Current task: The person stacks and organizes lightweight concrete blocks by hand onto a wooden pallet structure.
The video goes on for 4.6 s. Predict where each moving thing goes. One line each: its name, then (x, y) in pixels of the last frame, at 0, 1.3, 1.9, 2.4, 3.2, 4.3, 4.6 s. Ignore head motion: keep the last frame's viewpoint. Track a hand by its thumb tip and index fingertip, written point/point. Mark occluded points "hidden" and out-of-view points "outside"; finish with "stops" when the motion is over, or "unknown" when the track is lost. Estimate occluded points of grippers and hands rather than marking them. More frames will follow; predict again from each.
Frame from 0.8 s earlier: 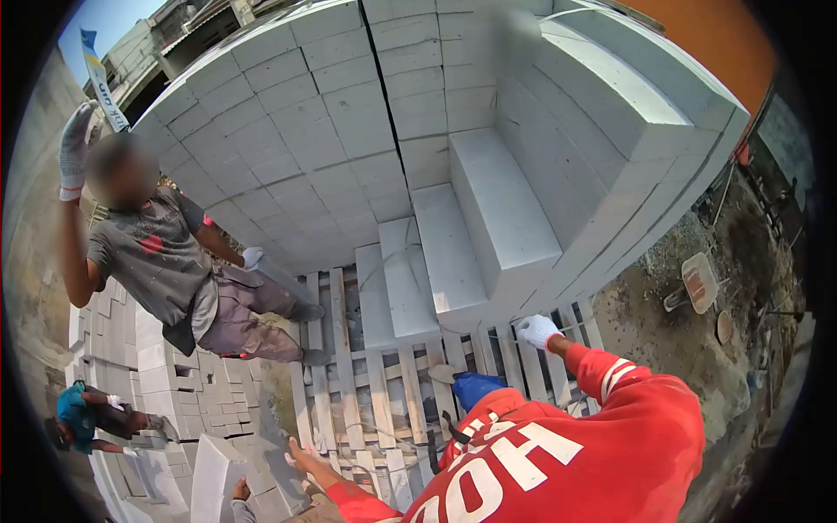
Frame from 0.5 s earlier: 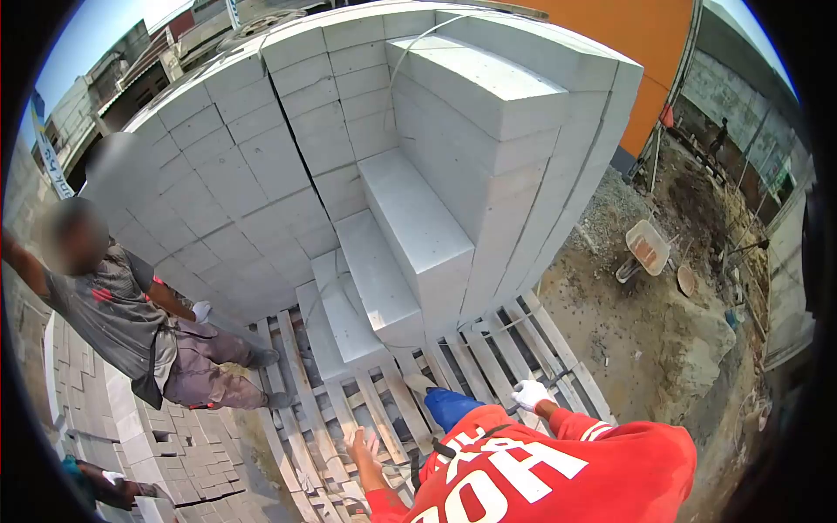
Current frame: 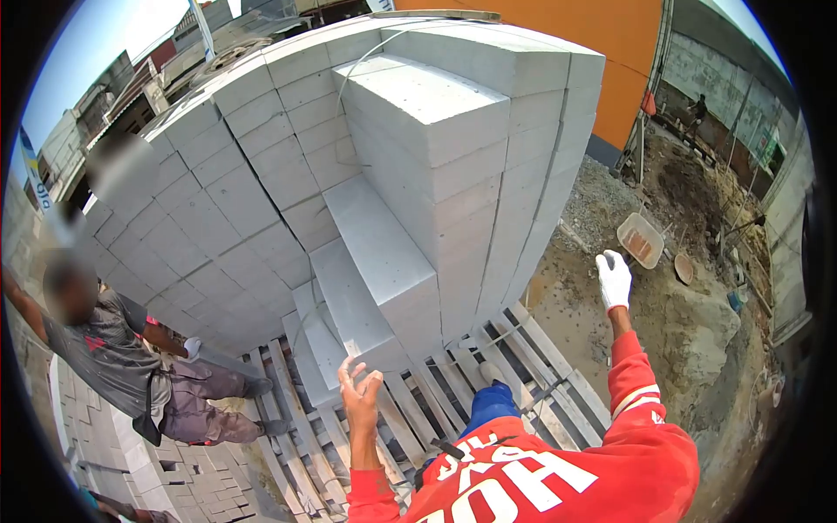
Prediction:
light grey concrete block: (425, 102) (396, 113) (453, 146) (440, 148) (315, 461) outside (215, 522)
left hand: (380, 375)/(351, 357) (379, 120)/(368, 134) (465, 176)/(413, 186) (367, 121)/(344, 149) (319, 520)/(307, 497) outside (281, 489)/(273, 491)
right hand: (597, 260)/(604, 255) (460, 100)/(464, 91) (605, 157)/(560, 176) (581, 169)/(559, 169) (401, 366)/(383, 347) (247, 503)/(253, 481) (314, 467)/(304, 454)

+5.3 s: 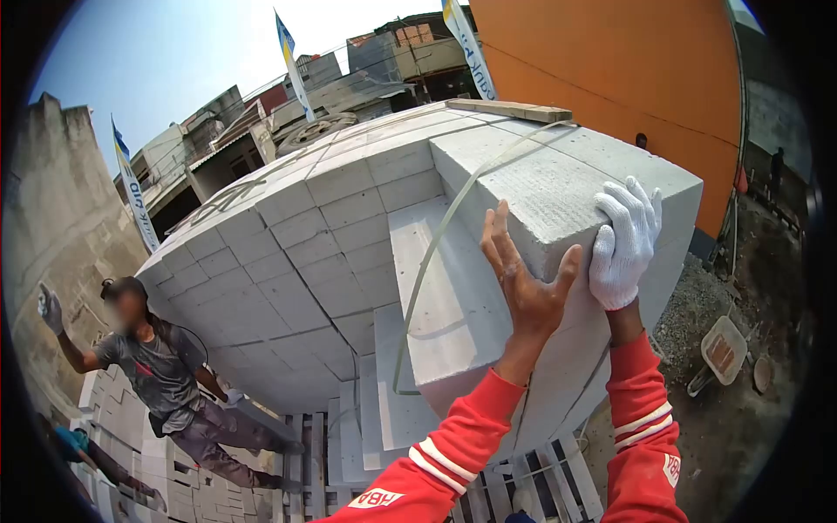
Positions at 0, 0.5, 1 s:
light grey concrete block: (523, 194) (524, 218) (590, 274)
left hand: (572, 251)/(502, 211) (472, 226)/(457, 212) (568, 366)/(507, 296)
right hand: (609, 228)/(611, 203) (588, 221)/(621, 199) (708, 337)/(720, 300)

